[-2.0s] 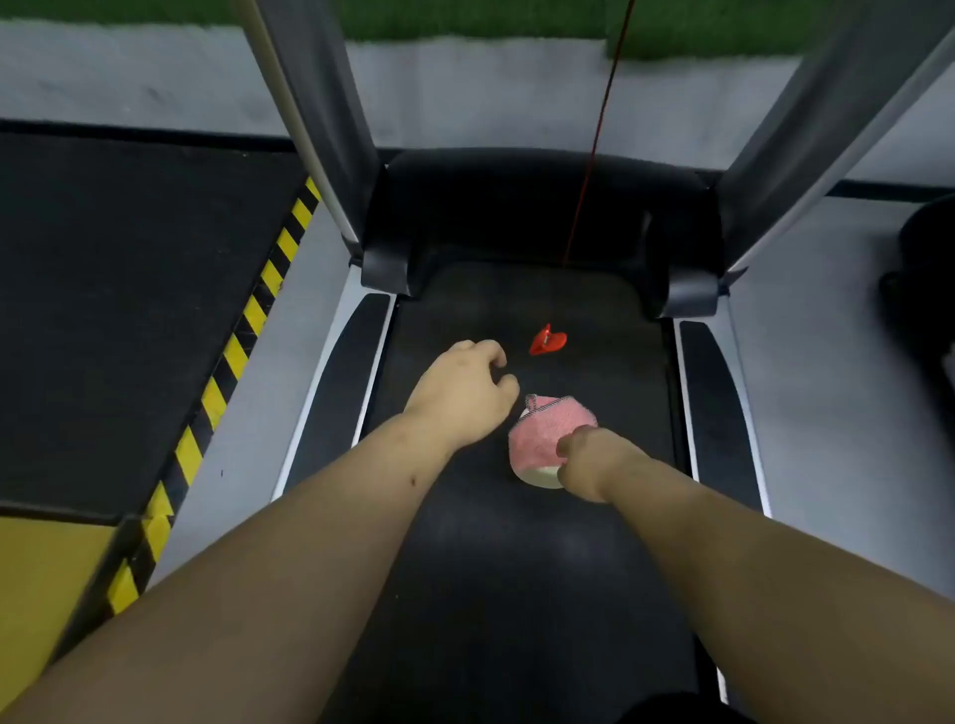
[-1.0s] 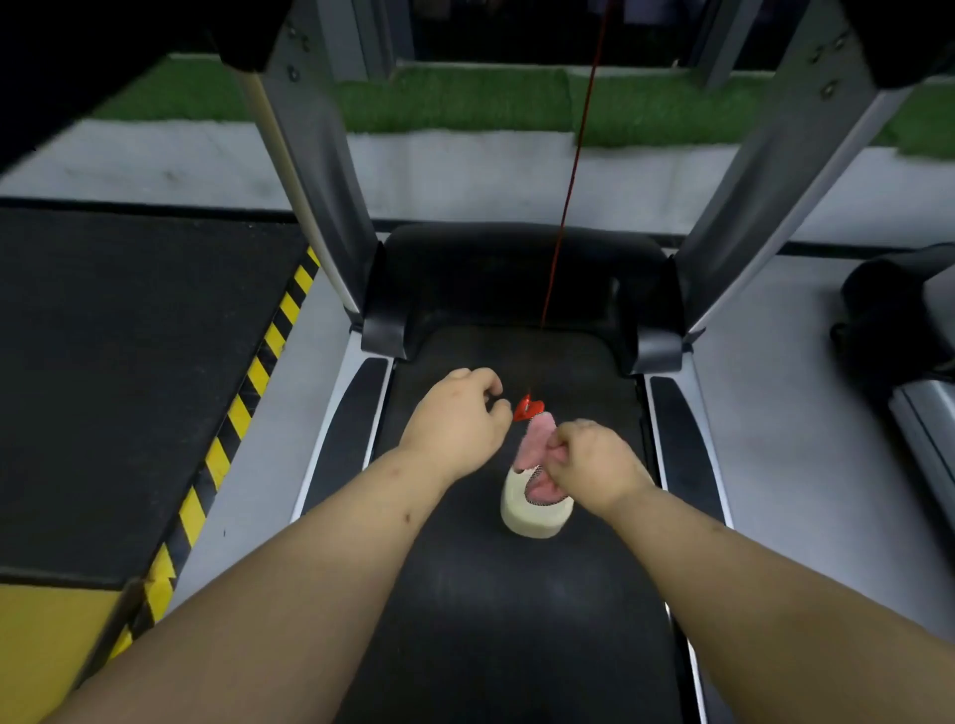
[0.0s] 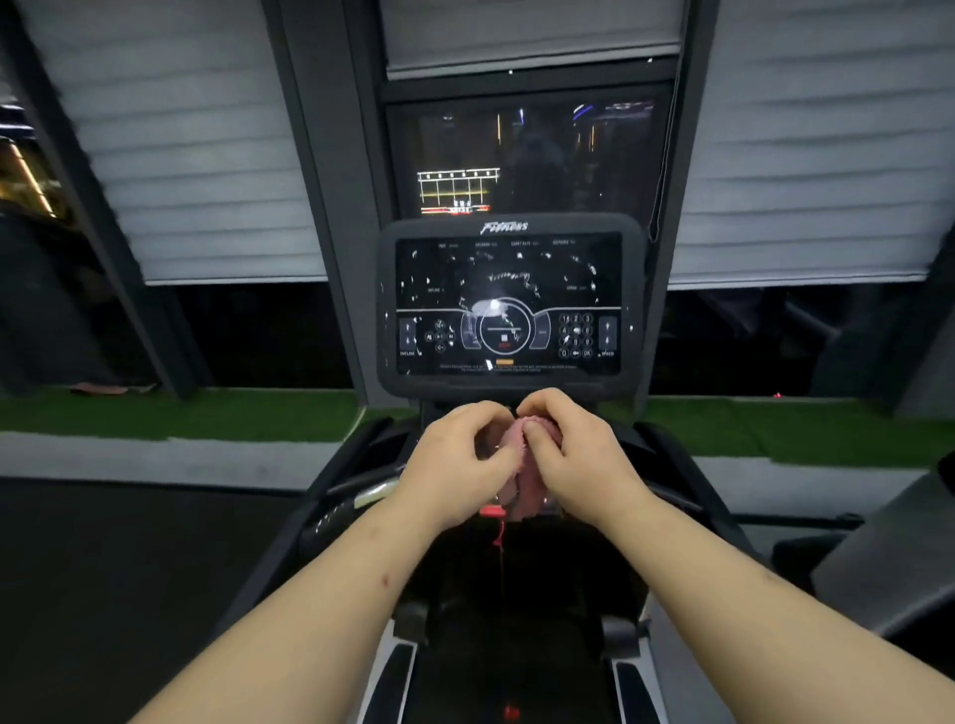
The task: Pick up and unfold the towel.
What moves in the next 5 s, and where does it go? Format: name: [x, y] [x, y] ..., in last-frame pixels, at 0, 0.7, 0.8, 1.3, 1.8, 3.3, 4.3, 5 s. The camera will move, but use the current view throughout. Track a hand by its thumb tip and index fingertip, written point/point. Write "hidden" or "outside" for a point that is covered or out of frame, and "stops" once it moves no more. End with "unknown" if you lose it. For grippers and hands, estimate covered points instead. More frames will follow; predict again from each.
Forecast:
pink towel: [524, 469] [503, 336] [489, 325] [460, 299] [483, 270] [520, 281] [535, 259] [571, 286]
left hand: [519, 436]/[521, 431] [464, 255]/[483, 270] [450, 245]/[469, 258] [433, 270]/[451, 249] [442, 238]/[438, 236] [478, 196]/[483, 207] [509, 174]/[513, 159] [543, 297]/[562, 287]
right hand: [533, 427]/[518, 422] [517, 287]/[502, 285] [512, 274]/[493, 275] [461, 273]/[459, 257] [546, 220]/[526, 215] [564, 202]/[568, 222] [527, 279]/[520, 273] [573, 266]/[559, 267]

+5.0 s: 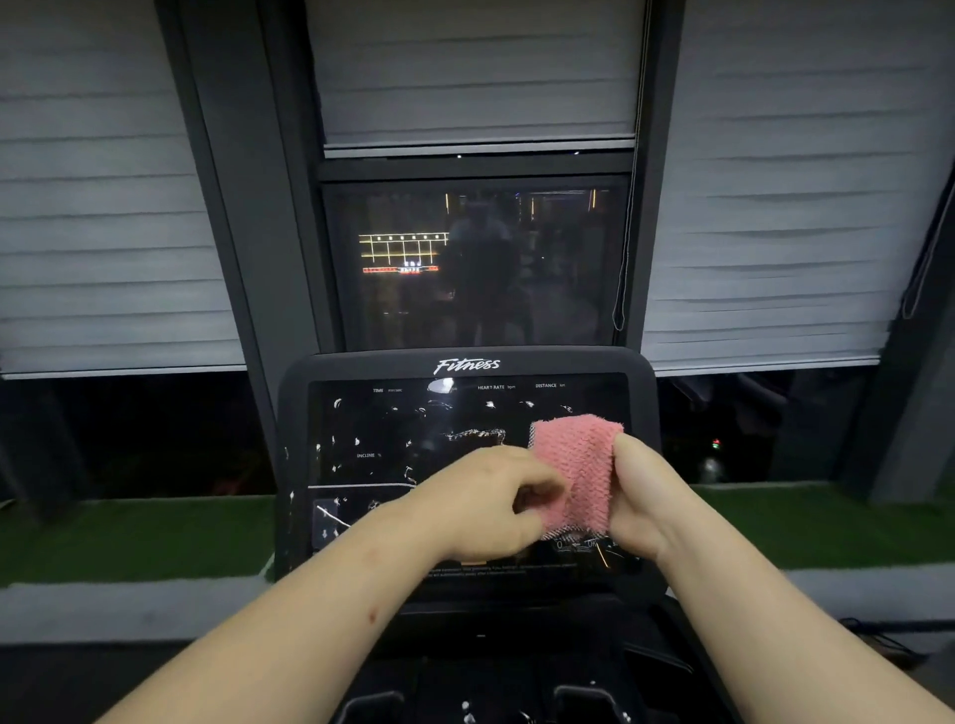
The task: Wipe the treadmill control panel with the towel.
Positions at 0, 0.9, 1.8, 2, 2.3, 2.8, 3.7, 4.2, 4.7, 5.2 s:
pink towel: [576, 473] [545, 419] [560, 423] [531, 421] [595, 434] [554, 422] [492, 415] [348, 412] [393, 426] [534, 436]
left hand: [540, 512]/[568, 488] [432, 375]/[422, 335] [429, 370]/[423, 334] [430, 371]/[424, 336] [428, 371]/[423, 336] [431, 370]/[425, 336] [344, 377]/[345, 341] [270, 413]/[290, 361] [287, 416]/[291, 361] [312, 438]/[291, 393]
right hand: [578, 442]/[555, 438] [512, 451]/[530, 401] [508, 437]/[543, 397] [482, 443]/[510, 400] [557, 455]/[584, 414] [505, 437]/[540, 396] [452, 434]/[474, 396] [304, 447]/[322, 400] [367, 464]/[368, 417] [511, 465]/[517, 422]

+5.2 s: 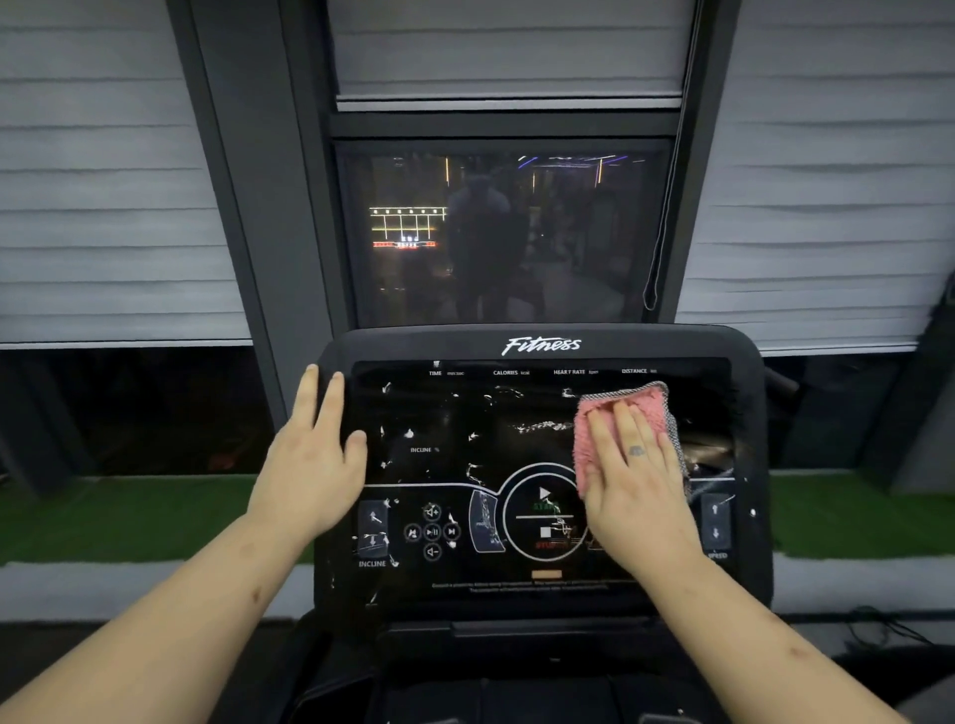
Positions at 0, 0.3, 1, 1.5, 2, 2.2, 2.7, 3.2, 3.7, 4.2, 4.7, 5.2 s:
pink towel: [624, 430] [710, 441] [514, 462] [399, 467] [443, 470] [505, 479] [710, 500] [590, 492] [428, 510] [517, 518] [683, 519] [694, 531]
left hand: [359, 428]/[332, 374] [350, 446]/[328, 392] [343, 443]/[328, 392] [341, 458]/[329, 404] [377, 511]/[338, 425] [388, 526]/[338, 426] [391, 526]/[339, 434] [380, 527]/[337, 434] [384, 566]/[342, 478] [418, 568]/[367, 474] [583, 562]/[549, 474] [577, 561]/[548, 487]
right hand: [597, 464]/[599, 413] [684, 472]/[695, 424] [478, 503]/[484, 447] [357, 522]/[359, 464] [408, 517]/[413, 462] [476, 521]/[479, 467] [682, 524]/[701, 478] [537, 523]/[558, 465] [385, 571]/[380, 492] [483, 581]/[491, 492] [654, 553]/[659, 488] [663, 573]/[669, 500]

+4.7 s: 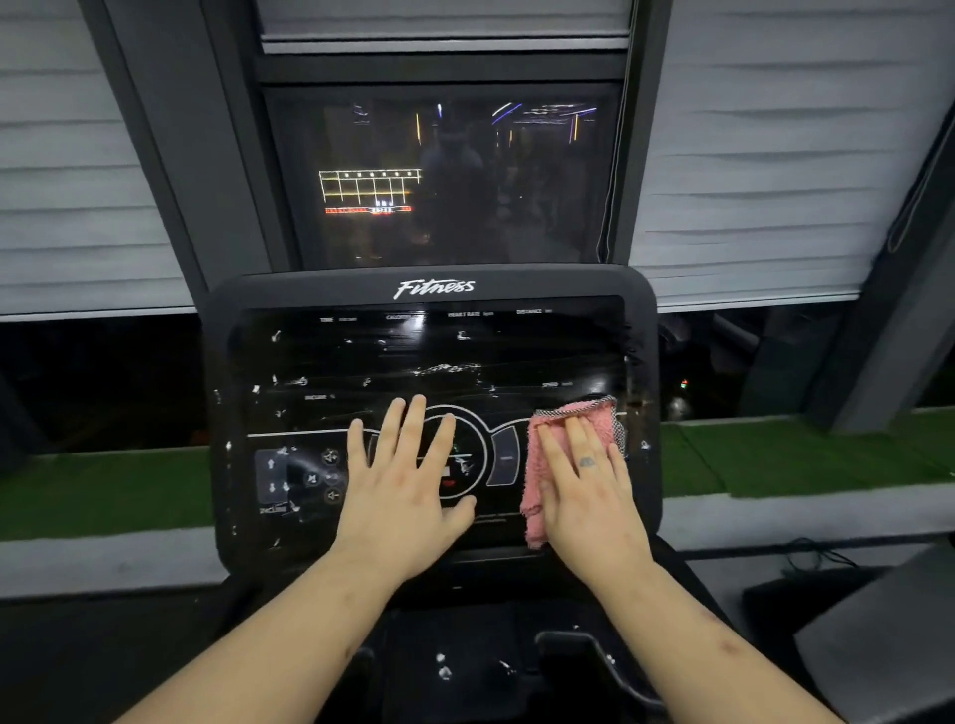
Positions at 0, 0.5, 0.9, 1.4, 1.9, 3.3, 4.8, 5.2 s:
pink towel: [573, 452] [585, 463] [482, 459] [314, 469] [280, 438] [301, 513] [609, 491] [619, 415]
left hand: [471, 495]/[443, 416] [467, 496]/[445, 429] [361, 500]/[347, 431] [222, 543]/[218, 472] [210, 547]/[212, 475] [193, 578]/[216, 520] [469, 563]/[470, 499] [476, 547]/[477, 484]
right hand: [546, 486]/[552, 425] [557, 504]/[561, 436] [460, 515]/[440, 441] [282, 535]/[259, 468] [296, 512]/[239, 440] [336, 576]/[292, 552] [619, 491]/[643, 436] [625, 418]/[636, 365]

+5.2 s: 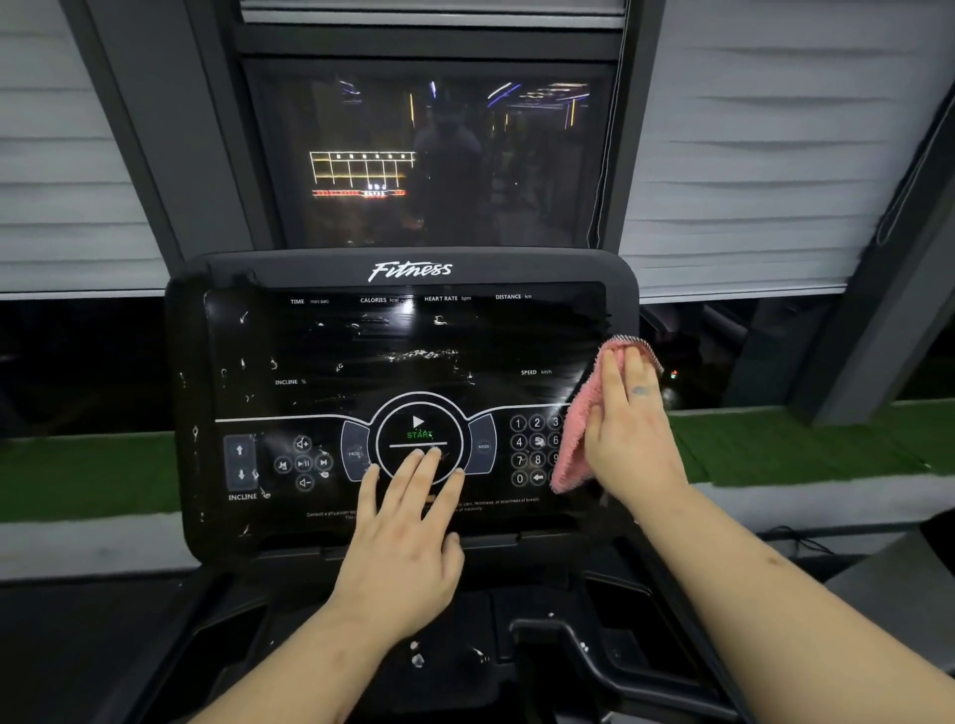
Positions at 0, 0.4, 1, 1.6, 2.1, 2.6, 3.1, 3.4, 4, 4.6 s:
pink towel: [600, 405] [591, 299] [466, 336] [582, 411] [577, 517] [471, 534] [517, 532] [541, 530] [419, 548] [535, 531]
left hand: [451, 536]/[453, 472] [446, 513]/[447, 451] [407, 503]/[408, 444] [443, 552]/[442, 489] [405, 588]/[402, 527] [348, 613]/[354, 559] [347, 611]/[350, 542] [343, 606]/[334, 538] stops
right hand: [605, 408]/[618, 355] [576, 303]/[582, 243] [432, 390]/[421, 341] [567, 451]/[537, 404] [569, 580]/[532, 517] [438, 594]/[416, 538] [502, 585]/[464, 526] [522, 566]/[509, 514] [359, 593]/[371, 525] [503, 561]/[493, 532]

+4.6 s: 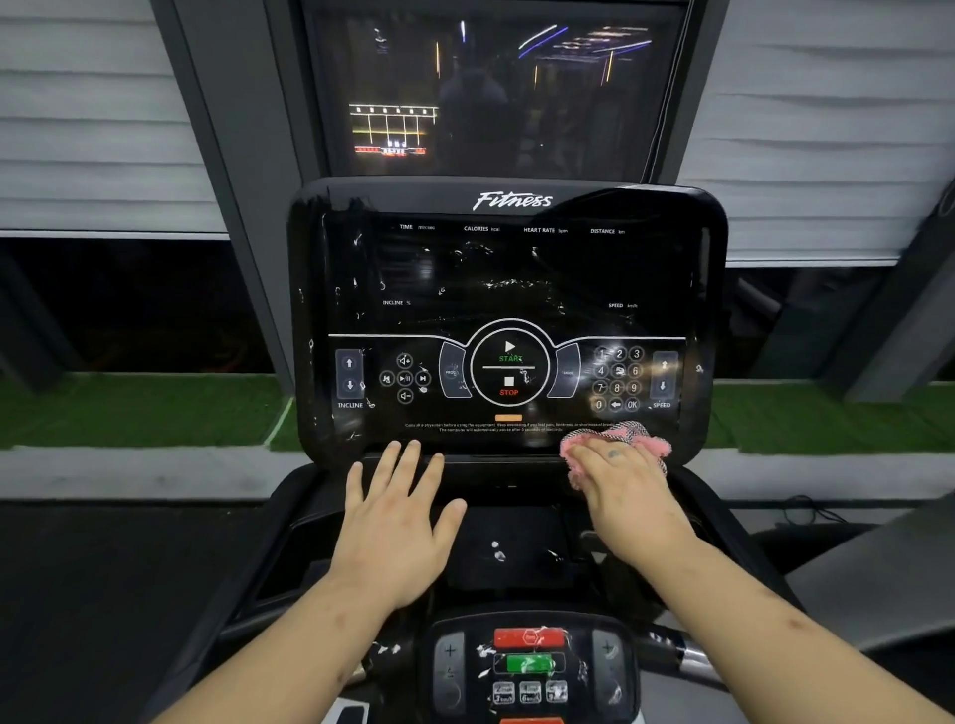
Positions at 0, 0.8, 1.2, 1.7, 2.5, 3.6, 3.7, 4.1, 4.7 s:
pink towel: [615, 449] [425, 451] [457, 448] [602, 449] [611, 453] [632, 452] [616, 453] [518, 457] [554, 458]
left hand: [457, 495]/[438, 446] [375, 499]/[370, 446] [378, 505]/[375, 452] [485, 494]/[472, 440] [487, 485]/[473, 438] [518, 494]/[504, 447] [515, 495]/[503, 448] [446, 488]/[434, 439] [485, 488]/[472, 439]
right hand: [585, 473]/[571, 451] [393, 473]/[379, 430] [431, 490]/[410, 440] [588, 492]/[559, 439] [597, 485]/[572, 443] [617, 484]/[598, 446] [595, 481]/[577, 448] [496, 482]/[480, 445] [562, 487]/[526, 442]

